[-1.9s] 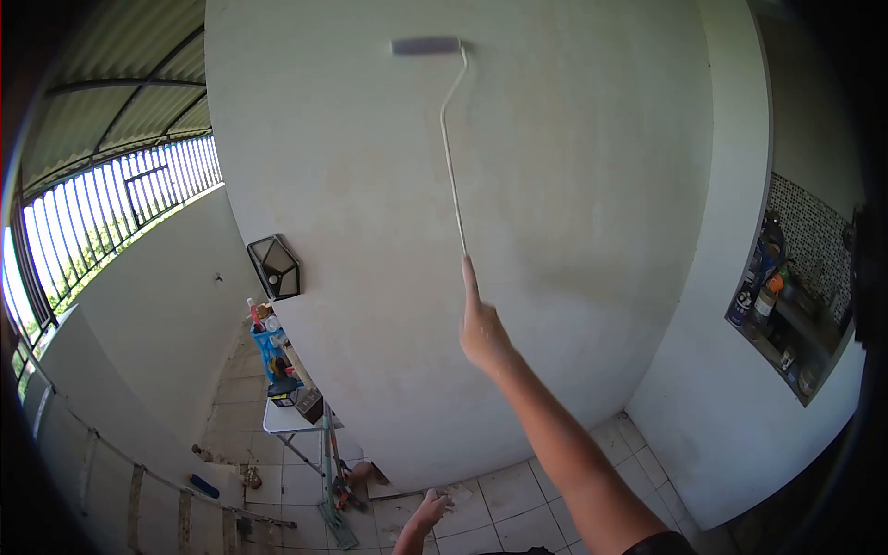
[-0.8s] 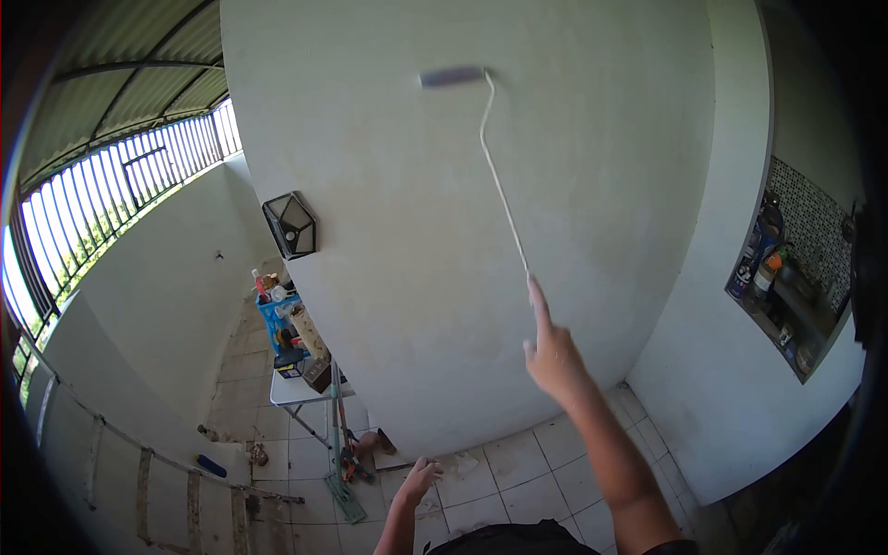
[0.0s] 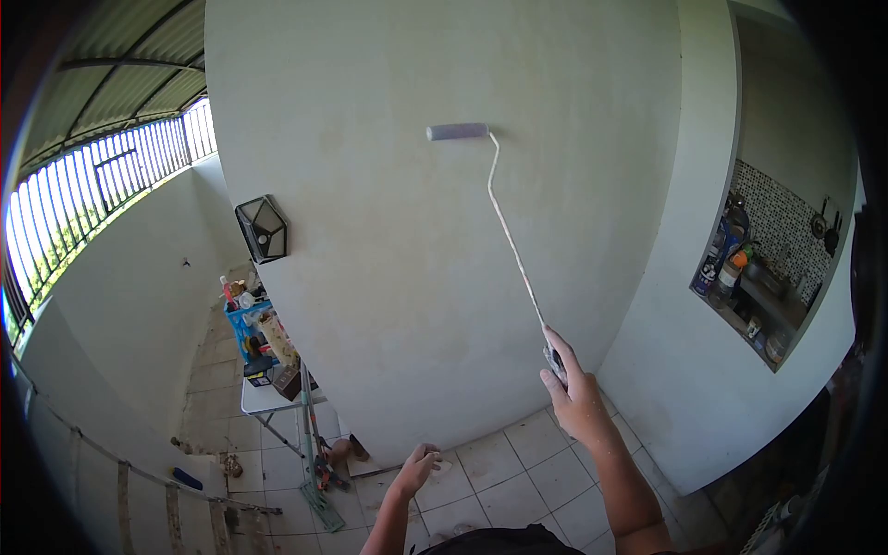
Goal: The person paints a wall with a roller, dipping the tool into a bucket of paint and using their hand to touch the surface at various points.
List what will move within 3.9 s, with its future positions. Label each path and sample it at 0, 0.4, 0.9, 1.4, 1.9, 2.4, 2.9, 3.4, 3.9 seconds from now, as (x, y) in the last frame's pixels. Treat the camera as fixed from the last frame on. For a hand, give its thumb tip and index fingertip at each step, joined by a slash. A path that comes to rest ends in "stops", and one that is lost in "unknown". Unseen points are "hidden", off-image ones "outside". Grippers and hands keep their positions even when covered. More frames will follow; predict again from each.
long-handled purple paint roller: (511, 241) (516, 229) (542, 150) (540, 205) (555, 207) (533, 168) (515, 184) (527, 214) (498, 148)
left hand: (436, 454)/(439, 452) (421, 460)/(426, 459) (462, 440)/(468, 438) (473, 398)/(479, 391) (581, 268)/(564, 255) (574, 266)/(556, 247) (542, 290)/(522, 278) (548, 234)/(527, 222) (505, 153)/(489, 147)
right hand: (546, 369)/(552, 326) (556, 349)/(560, 304) (600, 259)/(592, 214) (575, 321)/(585, 312) (593, 299)/(583, 310) (564, 280)/(569, 288) (546, 291)/(550, 301) (550, 312)/(550, 334) (520, 240)/(525, 269)

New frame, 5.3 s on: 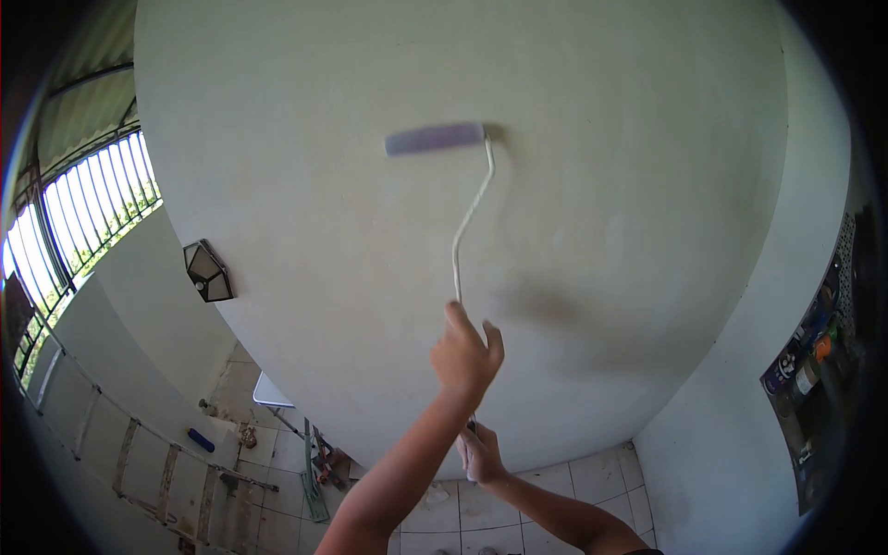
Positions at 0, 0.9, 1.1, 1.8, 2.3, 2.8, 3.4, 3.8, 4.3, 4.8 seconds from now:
long-handled purple paint roller: (458, 294) (456, 307) (421, 368) (414, 375) (370, 266) (373, 326) (401, 363) (502, 249) (486, 67) (478, 66)
left hand: (485, 327)/(457, 313) (465, 333)/(456, 328) (433, 383)/(421, 379) (421, 386)/(405, 380) (381, 290)/(365, 288) (382, 343)/(366, 337) (419, 379)/(409, 375) (514, 266)/(501, 256) (505, 58)/outside (510, 73)/(487, 21)
right hand: (462, 427)/(463, 445) (458, 455)/(461, 472) (431, 487)/(438, 503) (421, 470)/(421, 482) (393, 412)/(393, 420) (398, 447)/(402, 451) (444, 497)/(448, 504) (517, 485)/(495, 489) (511, 258)/(496, 308) (495, 255)/(486, 302)

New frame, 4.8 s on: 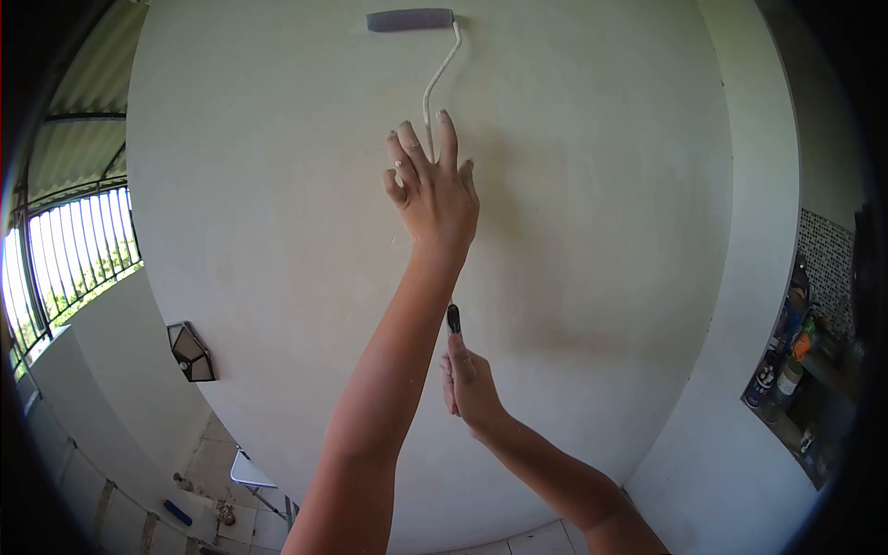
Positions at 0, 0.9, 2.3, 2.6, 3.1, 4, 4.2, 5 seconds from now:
long-handled purple paint roller: (434, 178) (464, 370) (404, 219) (414, 208) (435, 230) (425, 182) (420, 205) (388, 136)
left hand: (463, 178)/(442, 132) (479, 392)/(463, 361) (428, 194)/(384, 146) (437, 181)/(392, 132) (450, 205)/(408, 154) (409, 121)/(373, 69) (415, 119)/(364, 72) (401, 72)/(351, 21)
right hand: (457, 344)/(453, 384) (474, 505)/(473, 530) (433, 430)/(439, 379) (447, 412)/(452, 361) (477, 426)/(483, 380) (484, 434)/(472, 331) (472, 437)/(456, 342) (410, 329)/(410, 266)

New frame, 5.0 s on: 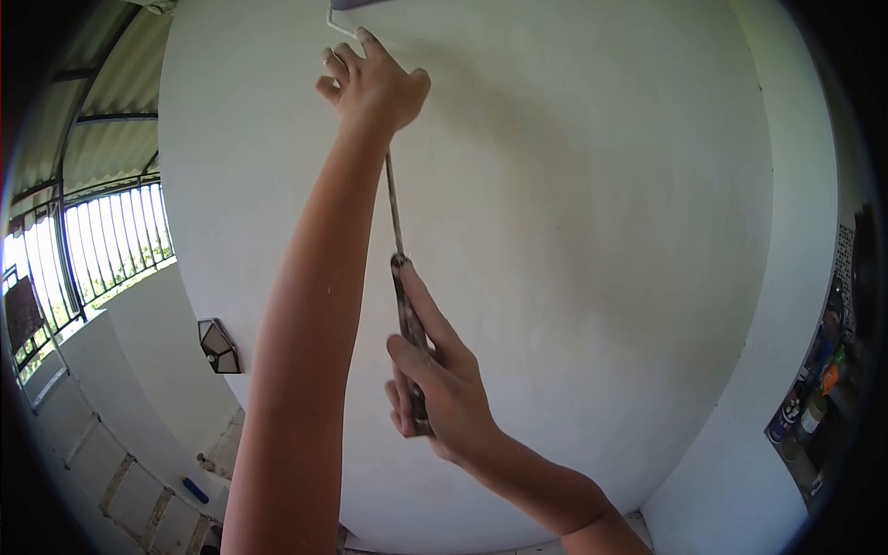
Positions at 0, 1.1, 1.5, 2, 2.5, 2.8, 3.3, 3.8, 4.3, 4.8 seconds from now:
long-handled purple paint roller: (388, 160) (467, 545) outside outside outside (507, 506) (331, 83) (426, 189) (434, 136) outside
left hand: (410, 87)/(356, 39) (480, 505)/(439, 475) outside unknown
right hand: (395, 354)/(408, 290) outside outside outside outside outside (380, 408)/(436, 250) (494, 392)/(512, 317) (587, 434)/(613, 302) unknown

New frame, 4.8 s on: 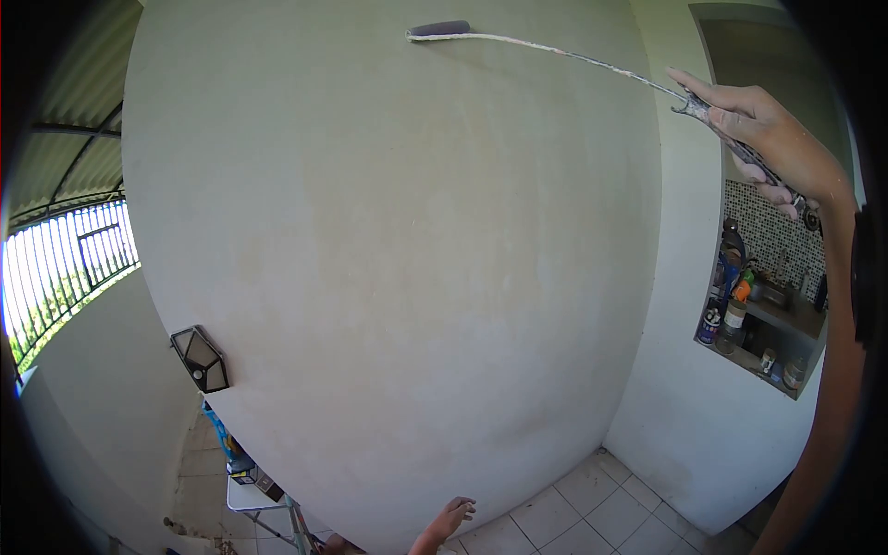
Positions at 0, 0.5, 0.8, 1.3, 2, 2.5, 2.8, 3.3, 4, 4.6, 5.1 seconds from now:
long-handled purple paint roller: (597, 62) (612, 81) (615, 75) (584, 67) (576, 82) (578, 90) (562, 113) (587, 140) (538, 180) (503, 159) (485, 161)
left hand: (471, 504)/(475, 504) (503, 385)/(509, 371) (531, 124)/(508, 72) (547, 94)/(540, 52) (560, 118)/(543, 61) (551, 108)/(531, 56) (538, 127)/(523, 77) (542, 148)/(537, 102) (491, 167)/(494, 127) (464, 138)/(467, 103) (447, 138)/(460, 107)
right hand: (714, 112)/(681, 75) (713, 125)/(681, 93) (712, 129)/(681, 95) (697, 127)/(667, 98) (690, 143)/(669, 117) (668, 157)/(654, 127) (648, 186)/(636, 159) (674, 222)/(656, 184) (623, 308)/(607, 237) (557, 274)/(547, 205) (526, 278)/(521, 214)

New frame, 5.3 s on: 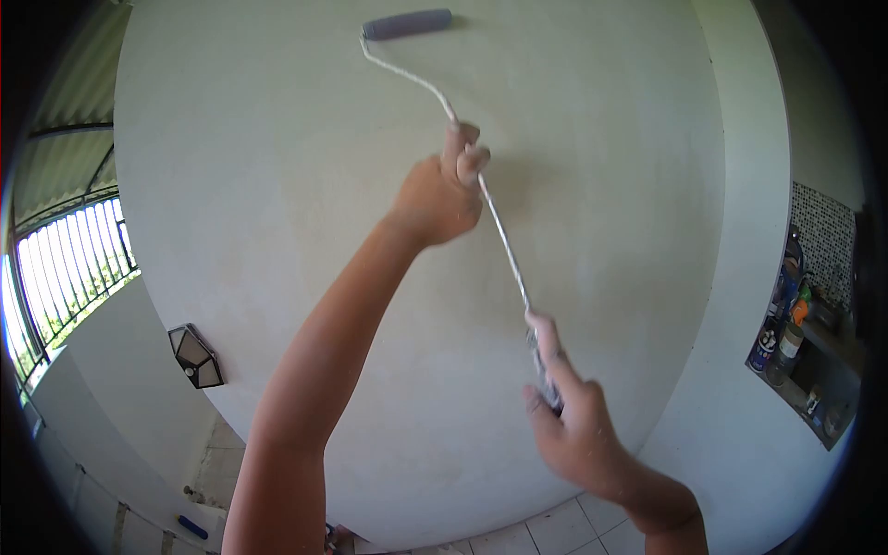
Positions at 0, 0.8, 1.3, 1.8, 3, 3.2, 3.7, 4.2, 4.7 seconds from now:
long-handled purple paint roller: (497, 222) (540, 502) (594, 393) (621, 259) (585, 236) (568, 232) (548, 240) (542, 243) (536, 249)
left hand: (465, 188)/(479, 160) (534, 510)/(544, 497) (609, 366)/(610, 357) (621, 219)/(621, 205) (592, 169)/(575, 144) (581, 175)/(562, 149) (570, 182)/(547, 150) (562, 186)/(540, 154) (557, 194)/(537, 158)
right hand: (532, 395)/(540, 316) outside (604, 511)/(616, 472) (636, 400)/(652, 348) (614, 396)/(613, 393) (598, 384)/(601, 380) (570, 400)/(572, 391) (564, 403)/(567, 396) (555, 408)/(557, 400)

